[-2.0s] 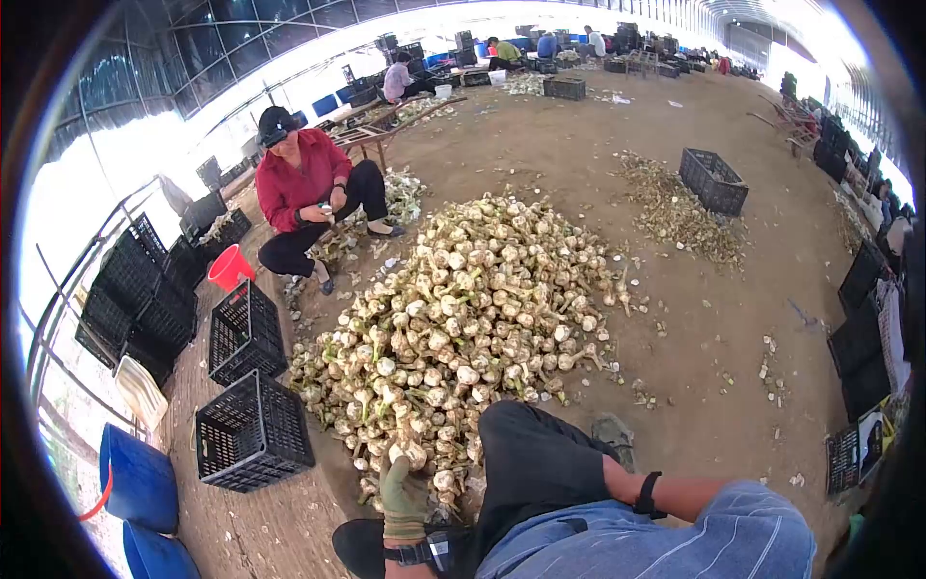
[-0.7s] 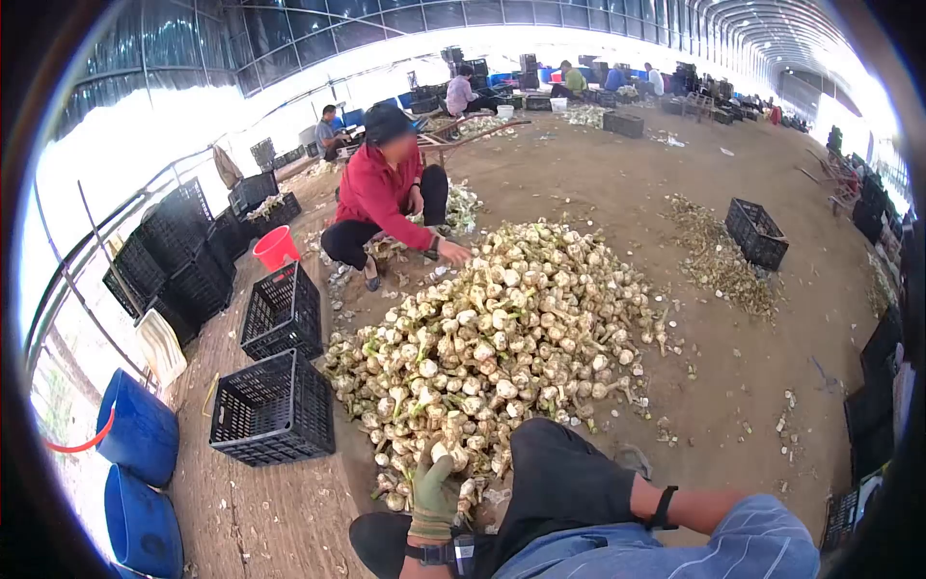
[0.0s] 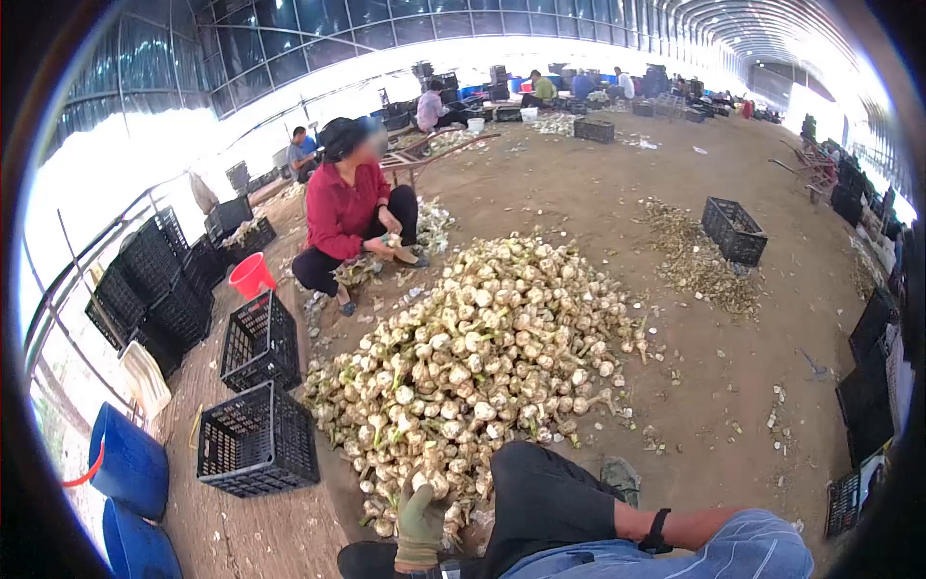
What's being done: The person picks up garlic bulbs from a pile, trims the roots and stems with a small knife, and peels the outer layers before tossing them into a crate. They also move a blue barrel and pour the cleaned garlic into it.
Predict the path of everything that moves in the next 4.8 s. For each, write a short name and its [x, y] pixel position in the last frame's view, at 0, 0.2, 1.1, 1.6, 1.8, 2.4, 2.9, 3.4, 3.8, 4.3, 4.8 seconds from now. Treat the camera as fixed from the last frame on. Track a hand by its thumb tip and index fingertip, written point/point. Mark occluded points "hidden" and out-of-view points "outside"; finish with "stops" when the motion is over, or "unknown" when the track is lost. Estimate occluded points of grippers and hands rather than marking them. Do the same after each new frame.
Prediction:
garlic bulb with green stem: [430, 483] [432, 482] [429, 482] [454, 499] [460, 494] [458, 487] [456, 480] [442, 479] [459, 478] [471, 487] [463, 494]
small knife with yellow tip: hidden hidden [609, 469] [486, 468] [471, 475] [478, 476] [482, 476] [466, 472] [479, 471] [485, 477] [487, 483]
left hand: [429, 488]/[422, 467] [430, 487]/[424, 467] [416, 485]/[429, 471] [456, 498]/[460, 475] [471, 498]/[466, 478] [471, 487]/[464, 473] [471, 481]/[467, 470] [458, 479]/[462, 466] [468, 477]/[473, 467] [472, 481]/[482, 470] [478, 495]/[471, 477]
right hand: [591, 524]/[578, 518] [596, 524]/[583, 519] [602, 473]/[602, 459] [483, 473]/[476, 470] [465, 476]/[465, 479] [479, 473]/[470, 474] [478, 474]/[479, 476] [637, 399]/[630, 401] [643, 481]/[631, 487] [650, 424]/[649, 420] [482, 482]/[478, 477]

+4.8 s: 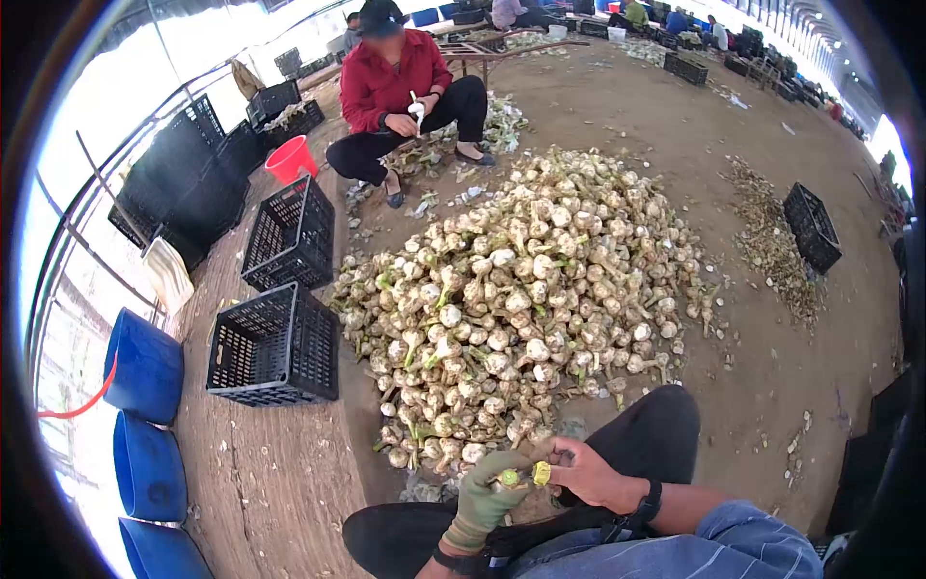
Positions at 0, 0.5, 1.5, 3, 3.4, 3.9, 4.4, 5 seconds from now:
garlic bulb with green stem: [511, 481] [505, 473] [520, 477] [513, 464] [518, 462] [514, 465] [518, 462] [504, 471]
left hand: [528, 485]/[525, 462] [526, 482]/[523, 453] [545, 489]/[545, 464] [543, 471]/[545, 452] [548, 468]/[548, 452] [542, 468]/[542, 448] [547, 470]/[549, 447] [541, 475]/[541, 455]
right hand: [537, 471]/[531, 460] [532, 464]/[539, 460] [538, 471]/[519, 453] [535, 460]/[513, 439] [533, 455]/[515, 445] [531, 464]/[517, 436] [535, 467]/[526, 437] [529, 468]/[507, 444]

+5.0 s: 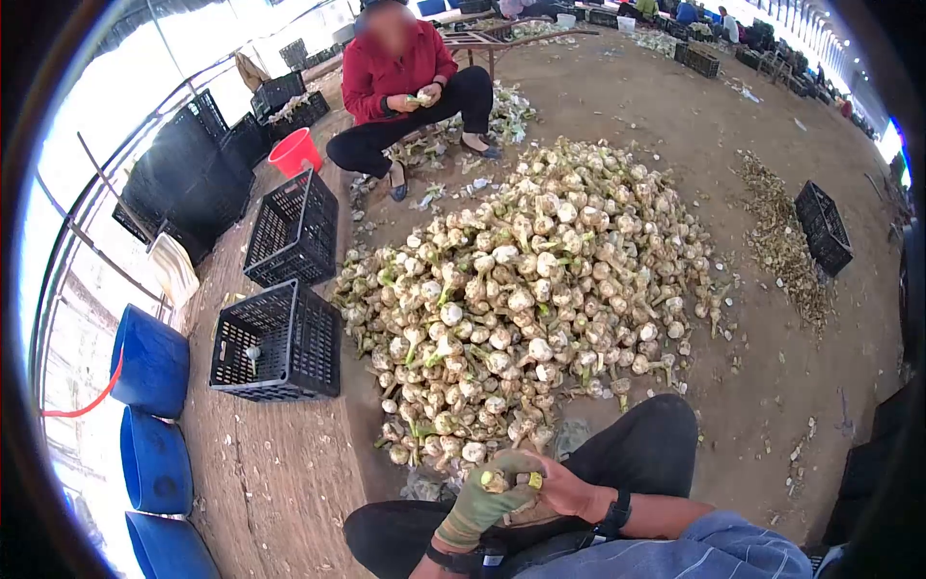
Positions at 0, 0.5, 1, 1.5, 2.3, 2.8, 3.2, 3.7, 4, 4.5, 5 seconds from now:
garlic bulb with green stem: [496, 482] [497, 475] [477, 470] [490, 478] [535, 458] [520, 457] [523, 458] [523, 457] [514, 454] [522, 472] [526, 473]
small knife with yellow tip: [534, 481] [528, 472] [503, 463] [525, 475] [545, 437] [545, 439] [551, 432] [560, 438] [557, 435] [542, 456] [552, 449]
left hand: [534, 487]/[535, 467] [542, 480]/[542, 459] [513, 472]/[511, 451] [524, 478]/[531, 466] [533, 481]/[515, 436] [530, 472]/[523, 443] [524, 465]/[530, 444] [527, 465]/[519, 447] [521, 456]/[507, 442] [505, 447]/[527, 469] [518, 455]/[533, 464]
right hand: [522, 480]/[502, 453] [515, 474]/[500, 449] [522, 482]/[498, 465] [527, 489]/[493, 469] [528, 464]/[524, 448] [530, 460]/[524, 446] [537, 450]/[528, 445] [542, 451]/[538, 446] [539, 449]/[539, 441] [540, 482]/[545, 463] [540, 469]/[550, 456]

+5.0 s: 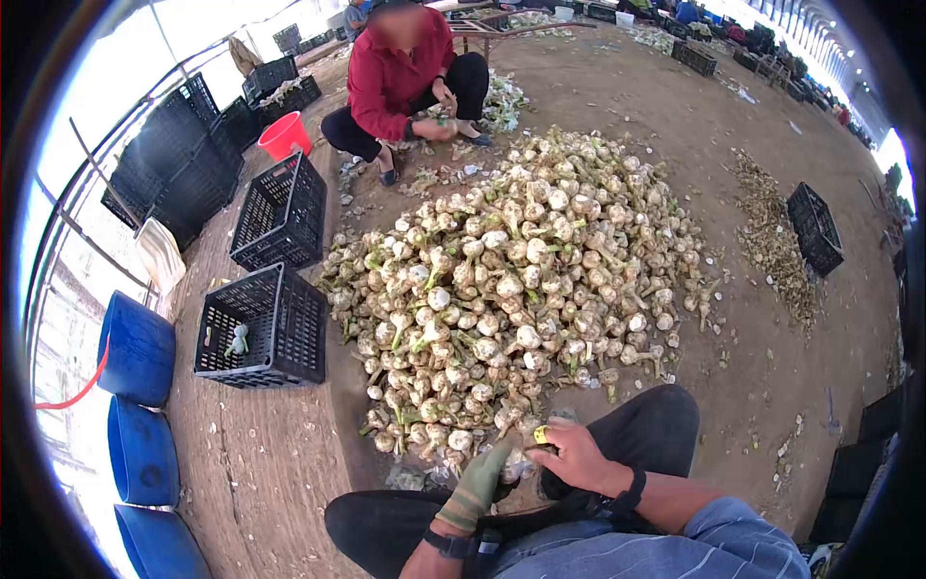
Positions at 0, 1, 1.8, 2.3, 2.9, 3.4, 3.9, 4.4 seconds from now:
garlic bulb with green stem: [515, 462] [501, 451] [480, 441] [498, 445] [515, 434] [493, 454] stops
small knife with yellow tip: [541, 437] [545, 406] [541, 420] [541, 413] [543, 415] [529, 417] [525, 423] [531, 427]
left hand: [507, 443]/[522, 452] [504, 467]/[501, 436] [471, 460]/[465, 425] [498, 466]/[482, 430] [499, 467]/[484, 426] [486, 462]/[490, 443] [482, 453]/[490, 439] [463, 445]/[482, 428]
right hand: [529, 457]/[540, 444] [526, 434]/[524, 412] [515, 450]/[515, 430] [518, 438]/[517, 421] [523, 440]/[522, 418] [515, 446]/[509, 421] [507, 450]/[505, 426] [513, 448]/[508, 430]

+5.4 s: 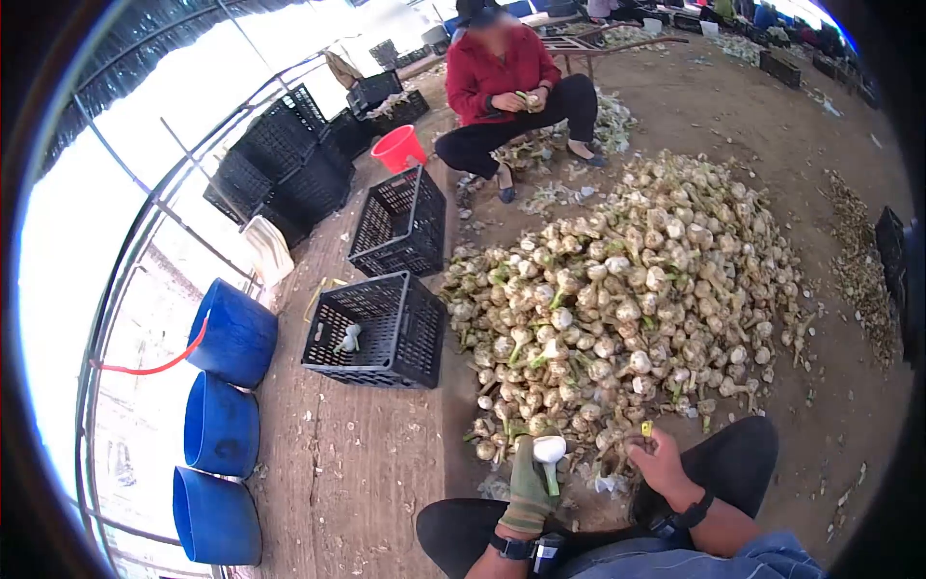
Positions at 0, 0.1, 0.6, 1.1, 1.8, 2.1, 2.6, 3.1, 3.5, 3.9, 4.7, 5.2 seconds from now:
garlic bulb with green stem: [548, 450] [542, 446] [363, 341] stops
garlic bulb with green stem: hidden hidden hidden hidden [596, 461] [601, 470] [602, 471] [607, 466] [592, 490] [597, 482] [599, 479] [586, 460]
small knife with yellow tip: [647, 431] [639, 435] [630, 443] [625, 439] [624, 443] [624, 450] [624, 451] [630, 448] [620, 467] [625, 468] [637, 448] [673, 431]
left hand: [525, 438]/[556, 435] [516, 438]/[544, 430] [472, 365]/[469, 360] [547, 424]/[540, 419] [617, 468]/[602, 447] [613, 481]/[599, 451] [612, 485]/[601, 447] [618, 476]/[595, 447] [597, 491]/[610, 483] [601, 477]/[605, 470] [604, 489]/[606, 460] [575, 466]/[580, 442]
right hand: [629, 446]/[629, 438] [623, 451]/[623, 449] [618, 460]/[619, 457] [613, 453]/[616, 447] [609, 455]/[610, 440] [608, 465]/[613, 460] [608, 464]/[617, 460] [615, 457]/[622, 453] [616, 486]/[621, 473] [617, 485]/[631, 475] [619, 464]/[623, 455] [653, 441]/[656, 432]

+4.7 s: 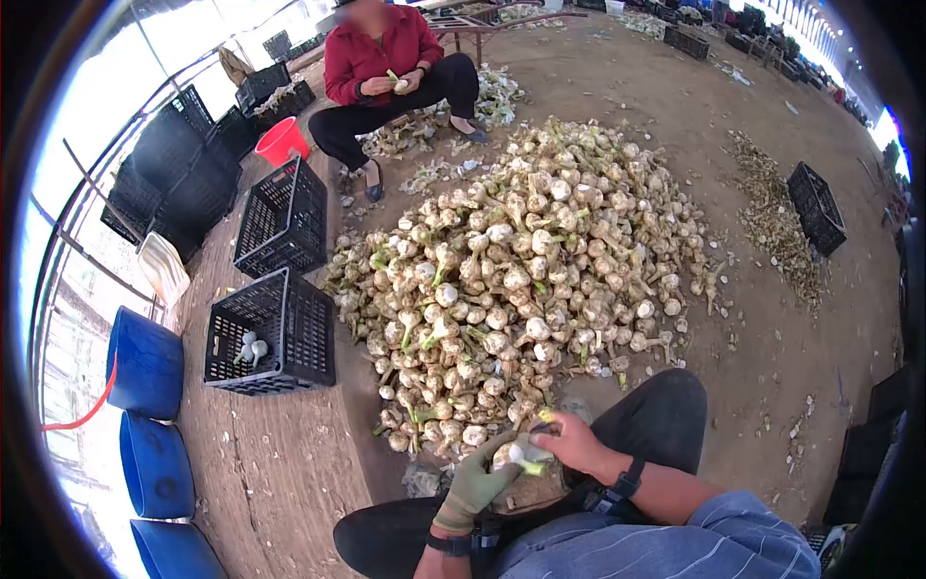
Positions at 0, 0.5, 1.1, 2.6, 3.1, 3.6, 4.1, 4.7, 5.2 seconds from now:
garlic bulb with green stem: [509, 457] [490, 440] [506, 442] [502, 447] [506, 450] [496, 443] [504, 456] [494, 454] [495, 457]
small knife with yellow tip: [546, 418] [582, 396] [545, 417] [537, 419] [545, 407] [562, 396] [541, 414] [529, 427] [547, 399]
left hand: [517, 468]/[512, 436] [479, 448]/[480, 421] [507, 457]/[497, 425] [506, 450]/[496, 434] [511, 452]/[512, 436] [485, 447]/[498, 425] [494, 443]/[513, 438] [479, 449]/[498, 429] [495, 462]/[500, 426]
right hand: [530, 438]/[532, 427] [562, 409]/[564, 399] [529, 439]/[527, 426] [525, 441]/[533, 427] [530, 431]/[525, 417] [544, 415]/[541, 396] [528, 436]/[522, 421] [514, 457]/[518, 433] [540, 415]/[536, 399]

